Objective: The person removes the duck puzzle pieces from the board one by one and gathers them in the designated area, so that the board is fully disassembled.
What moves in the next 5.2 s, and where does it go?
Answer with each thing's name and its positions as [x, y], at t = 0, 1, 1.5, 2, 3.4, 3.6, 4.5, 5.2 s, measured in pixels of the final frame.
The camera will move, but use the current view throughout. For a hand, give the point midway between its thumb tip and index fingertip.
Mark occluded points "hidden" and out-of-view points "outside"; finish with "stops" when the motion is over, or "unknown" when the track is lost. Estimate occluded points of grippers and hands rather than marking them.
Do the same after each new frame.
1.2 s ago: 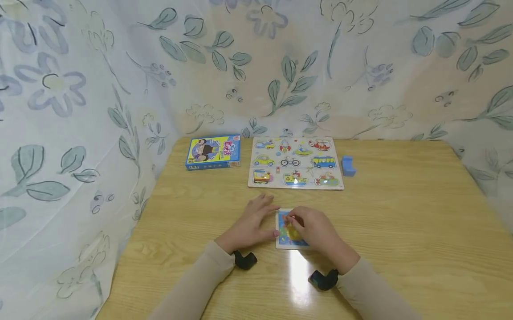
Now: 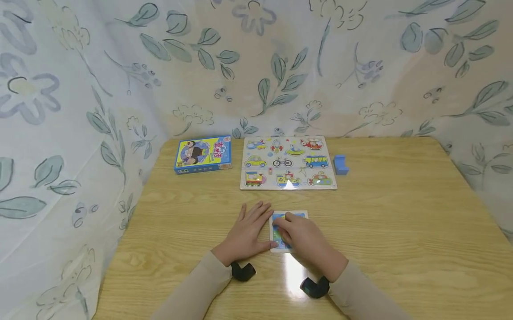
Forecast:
blue corner puzzle piece with orange beak: [277, 219] [277, 217] [278, 216] [278, 218] [325, 212] [330, 212] hidden [328, 213]
right hand: [277, 228] [279, 221] [277, 216] [276, 217] [327, 208] [332, 208] [304, 212] [283, 224]

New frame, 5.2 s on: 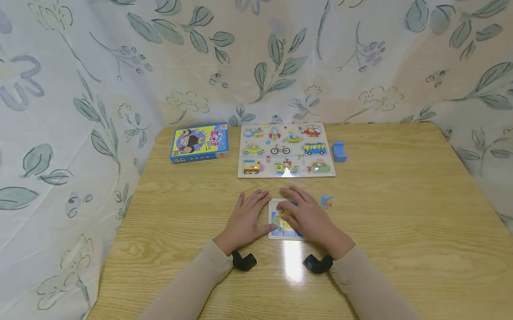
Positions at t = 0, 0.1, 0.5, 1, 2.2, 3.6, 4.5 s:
yellow duck head puzzle piece: [285, 209] [285, 209] [288, 209] [326, 194] hidden [351, 200] [351, 200]
right hand: [281, 213] [281, 213] [285, 212] [319, 196] [324, 200] [297, 216] [296, 215]

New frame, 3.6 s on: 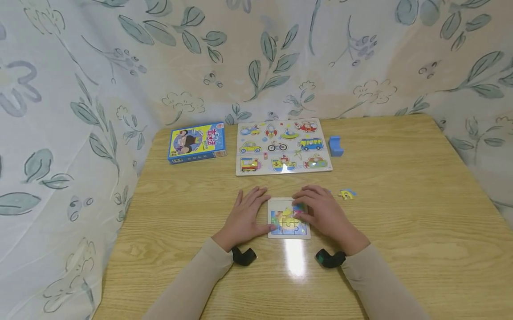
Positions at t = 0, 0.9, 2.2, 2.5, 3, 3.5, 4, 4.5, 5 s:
blue and green corner puzzle piece: [298, 207] [298, 208] [303, 204] [356, 187] [369, 192] stops
right hand: [295, 212] [294, 211] [303, 204] [350, 187] [366, 192] [368, 190] [306, 197] [276, 216] [276, 220]

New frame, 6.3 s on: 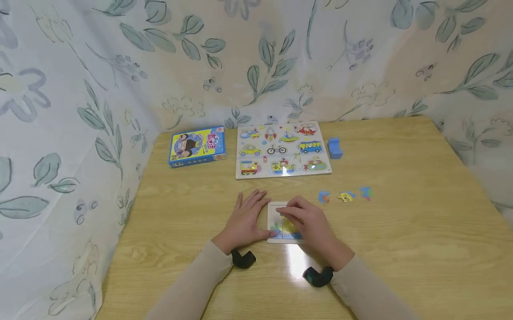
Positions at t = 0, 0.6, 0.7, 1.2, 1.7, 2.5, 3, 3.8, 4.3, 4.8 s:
blue, orange and yellow edge puzzle piece: [285, 220] [329, 217] stops
yellow duck body puzzle piece: [288, 220] [288, 220] [288, 220] [288, 220] [288, 220] [287, 219] [287, 219] [287, 217] [329, 204] [351, 217]
right hand: [284, 213] [326, 217] [324, 220] [329, 222] [326, 222] [289, 221] [287, 220] [287, 216] [333, 206] [354, 216]

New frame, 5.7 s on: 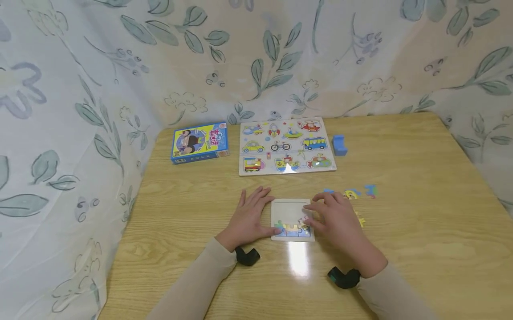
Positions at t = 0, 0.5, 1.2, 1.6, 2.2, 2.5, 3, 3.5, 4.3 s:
pink and yellow edge puzzle piece: [305, 220] [304, 220] [325, 212] [358, 209] [375, 215] stops
right hand: [309, 217] [305, 224] [325, 213] [363, 202] [382, 211] [381, 213] [346, 211] [286, 225] [279, 231]

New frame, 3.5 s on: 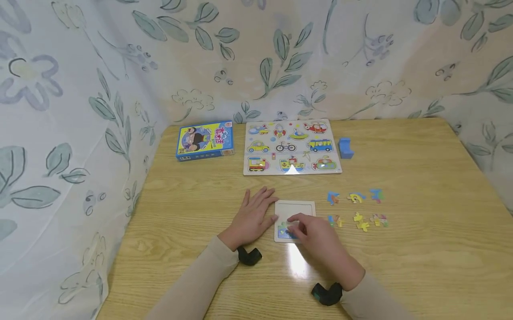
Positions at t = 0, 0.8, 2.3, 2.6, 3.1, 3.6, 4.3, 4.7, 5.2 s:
blue corner puzzle piece with green plant: [283, 231] [283, 230] [300, 220] [334, 238] [340, 247] stops
yellow and blue edge puzzle piece: [293, 234] [293, 234] [293, 234] [293, 234] [293, 234] [293, 234] [292, 227] [291, 230] [352, 230]
right hand: [290, 226] [283, 232] [303, 219] [335, 235] [341, 250] [322, 234] [293, 229] [291, 231] [348, 226]

